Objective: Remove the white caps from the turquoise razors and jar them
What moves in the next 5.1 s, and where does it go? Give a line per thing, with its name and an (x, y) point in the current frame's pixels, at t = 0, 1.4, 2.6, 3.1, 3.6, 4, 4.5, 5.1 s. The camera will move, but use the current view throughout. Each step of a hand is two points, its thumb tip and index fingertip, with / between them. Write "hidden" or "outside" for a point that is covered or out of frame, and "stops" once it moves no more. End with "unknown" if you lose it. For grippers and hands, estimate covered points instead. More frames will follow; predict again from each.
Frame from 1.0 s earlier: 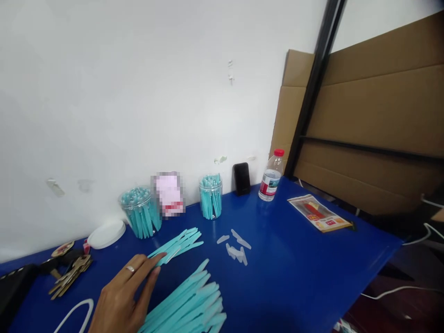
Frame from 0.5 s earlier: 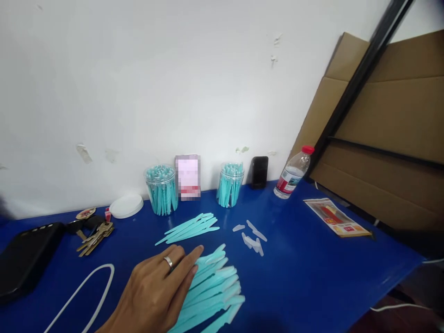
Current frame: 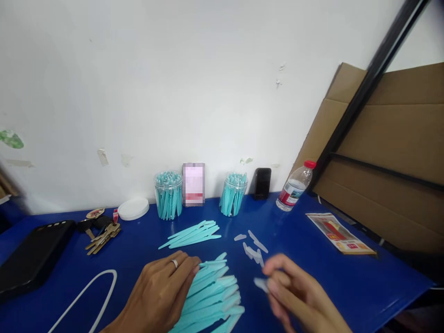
turquoise razor: (207, 264) (198, 271) (196, 277) hidden hidden hidden hidden hidden
translucent white cap: (262, 284) (220, 261) (219, 266) hidden hidden hidden hidden hidden
turquoise razor: hidden hidden (196, 231) (195, 229) (194, 226) (195, 228) (198, 236) (199, 270)
translucent white cap: (253, 236) hidden (248, 233) (244, 210) (231, 217) (229, 218) (221, 230) (223, 261)
left hand: (193, 266)/(203, 265) (181, 244)/(190, 238) (179, 239)/(177, 246) unknown
right hand: (259, 272)/(254, 268) (221, 261)/(218, 266) (254, 235)/(252, 236) (247, 213)/(245, 211) (233, 213)/(233, 218) (231, 215)/(230, 220) (223, 225)/(224, 230) (224, 261)/(227, 265)

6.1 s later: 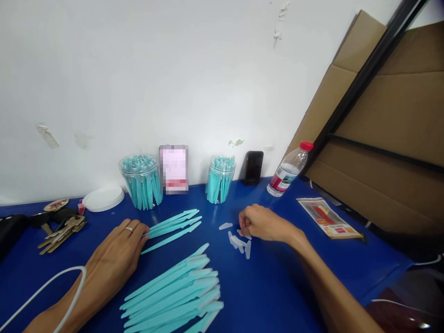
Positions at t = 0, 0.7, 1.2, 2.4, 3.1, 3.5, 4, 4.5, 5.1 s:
turquoise razor: (172, 223) (165, 221) (157, 220) (178, 250) (169, 277) (169, 277) hidden hidden hidden
translucent white cap: (242, 233) (226, 216) (216, 220) (204, 245) (201, 259) hidden hidden hidden hidden
turquoise razor: hidden hidden hidden (174, 223) (168, 225) (167, 232) (175, 237) (178, 240) (178, 240)
translucent white cap: hidden (240, 244) hidden hidden (236, 239) (228, 230) (208, 225) (207, 229) (206, 230)
left hand: (150, 234)/(150, 239) (145, 231)/(145, 240) (146, 231)/(146, 242) (152, 238)/(150, 248) (154, 236)/(152, 244) (156, 238)/(157, 245) (158, 243)/(160, 250) (161, 248)/(165, 254) (161, 249)/(166, 252)
right hand: (244, 233)/(246, 234) (220, 215)/(229, 217) (210, 212)/(215, 220) (201, 244)/(207, 246) (232, 238)/(241, 239) (230, 236)/(234, 237) (209, 225)/(216, 225) (203, 227)/(210, 230) (207, 236)/(207, 230)

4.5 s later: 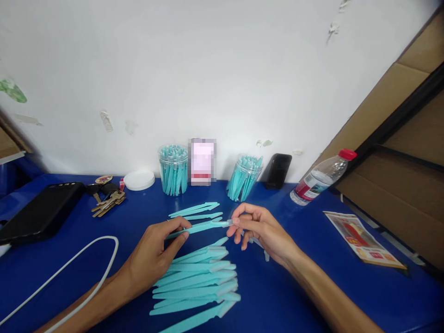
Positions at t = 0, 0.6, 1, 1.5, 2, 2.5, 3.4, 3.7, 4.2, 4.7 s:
turquoise razor: (199, 228) (200, 227) (200, 228) (198, 243) (193, 255) stops
translucent white cap: (230, 222) (228, 223) (225, 225) (220, 240) (222, 250) (222, 256) (222, 256) hidden hidden hidden
turquoise razor: hidden hidden hidden (202, 224) (202, 224) (202, 224) (197, 221) (197, 221) (192, 218) (192, 217)
translucent white cap: hidden hidden hidden hidden hidden (243, 225) (247, 210) stops
left hand: (188, 231)/(189, 236) (187, 231)/(190, 236) (189, 232)/(193, 237) (184, 222)/(187, 231) (179, 227)/(184, 224) (180, 225)/(187, 222) (176, 222)/(177, 224) (177, 222)/(175, 228) (172, 221)/(173, 226) (172, 222)/(174, 228)
right hand: (229, 218)/(234, 223) (232, 228)/(232, 223) (226, 230)/(228, 226) (222, 242)/(225, 243) (221, 251)/(219, 253) (250, 222)/(243, 217) (252, 214)/(244, 211) (251, 210)/(240, 203) (250, 210)/(245, 207) (249, 210)/(243, 205)

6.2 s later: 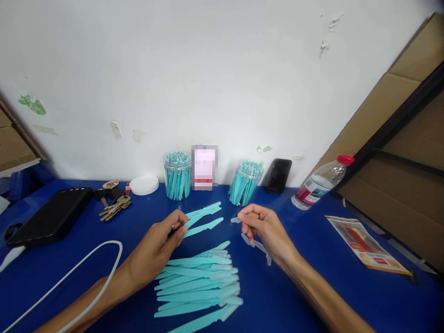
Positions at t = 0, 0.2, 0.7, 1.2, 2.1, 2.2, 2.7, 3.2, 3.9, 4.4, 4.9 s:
turquoise razor: (198, 229) (201, 230) (203, 234) (212, 231) (196, 259) (196, 262) hidden hidden hidden hidden hidden
translucent white cap: (236, 220) (231, 218) (231, 225) (232, 224) (222, 252) (222, 256) hidden hidden hidden hidden hidden
turquoise razor: hidden hidden hidden hidden (190, 220) (193, 221) (198, 225) (199, 229) stops
translucent white cap: (246, 239) hidden hidden hidden hidden hidden (243, 238) (239, 228) (229, 224) (224, 230) (225, 226)
left hand: (187, 224)/(183, 235) (189, 225)/(183, 237) (189, 229)/(184, 241) (194, 241)/(194, 254) (191, 226)/(184, 232) (191, 228)/(186, 235) (190, 231)/(188, 239) (190, 232)/(189, 241) (192, 234)/(191, 245) (194, 236)/(193, 250) (193, 234)/(193, 245)
right hand: (236, 213)/(241, 220) (233, 215)/(235, 217) (231, 215)/(237, 229) (220, 229)/(230, 243) (223, 244)/(229, 251) (233, 228)/(236, 237) (246, 240)/(247, 240) (234, 218)/(232, 220) (231, 222)/(237, 222) (225, 235)/(230, 230) (229, 224)/(234, 227)

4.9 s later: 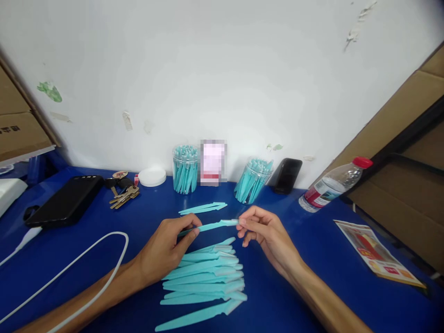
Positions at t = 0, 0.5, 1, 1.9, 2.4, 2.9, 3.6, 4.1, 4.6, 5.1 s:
turquoise razor: (210, 226) (210, 226) (210, 226) (208, 235) (209, 245) stops
translucent white cap: (233, 222) (238, 221) (237, 220) (224, 233) (226, 242) hidden hidden hidden hidden hidden
turquoise razor: (201, 208) (201, 208) (201, 208) (201, 208) (201, 208) (201, 208) (202, 210) (201, 211) (210, 212) (206, 209)
translucent white cap: hidden hidden hidden hidden (269, 240) (259, 239) (253, 239) (252, 233) (255, 214) (248, 206)
left hand: (200, 227)/(199, 238) (199, 227)/(199, 236) (198, 227)/(199, 236) (195, 233)/(196, 240) (201, 236)/(202, 240) (189, 216)/(190, 207) (187, 215)/(185, 216) (186, 211)/(183, 218) (191, 216)/(191, 220) (184, 214)/(188, 212)
right hand: (238, 220)/(242, 224) (242, 219)/(248, 222) (243, 225)/(247, 220) (229, 235)/(230, 236) (255, 214)/(252, 221) (262, 241)/(262, 244) (256, 239)/(254, 241) (258, 237)/(250, 237) (256, 205)/(260, 213) (254, 210)/(249, 209)

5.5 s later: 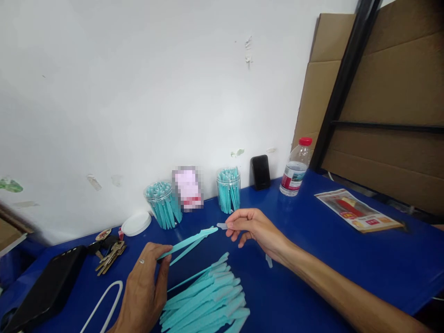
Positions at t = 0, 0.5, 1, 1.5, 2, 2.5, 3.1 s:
turquoise razor: (189, 241) (196, 250) (195, 272) (200, 258) stops
translucent white cap: (222, 226) (216, 242) (219, 261) (217, 246) stops
turquoise razor: (190, 249) (190, 249) (190, 249) (190, 249) (190, 249) (197, 254) (198, 239)
translucent white cap: (269, 261) (269, 261) (269, 261) (269, 261) (269, 256) (251, 239) (230, 221)
left hand: (167, 255)/(173, 251) (176, 262)/(184, 252) (165, 244)/(171, 241) (178, 250)/(181, 245) (183, 258)/(186, 260) (182, 262)/(186, 259) (179, 251)/(178, 260)
right hand: (226, 224)/(227, 226) (218, 241)/(220, 242) (222, 260)/(223, 264) (250, 227)/(258, 232) (264, 251)/(270, 254) (250, 231)/(242, 234) (234, 216)/(235, 217)

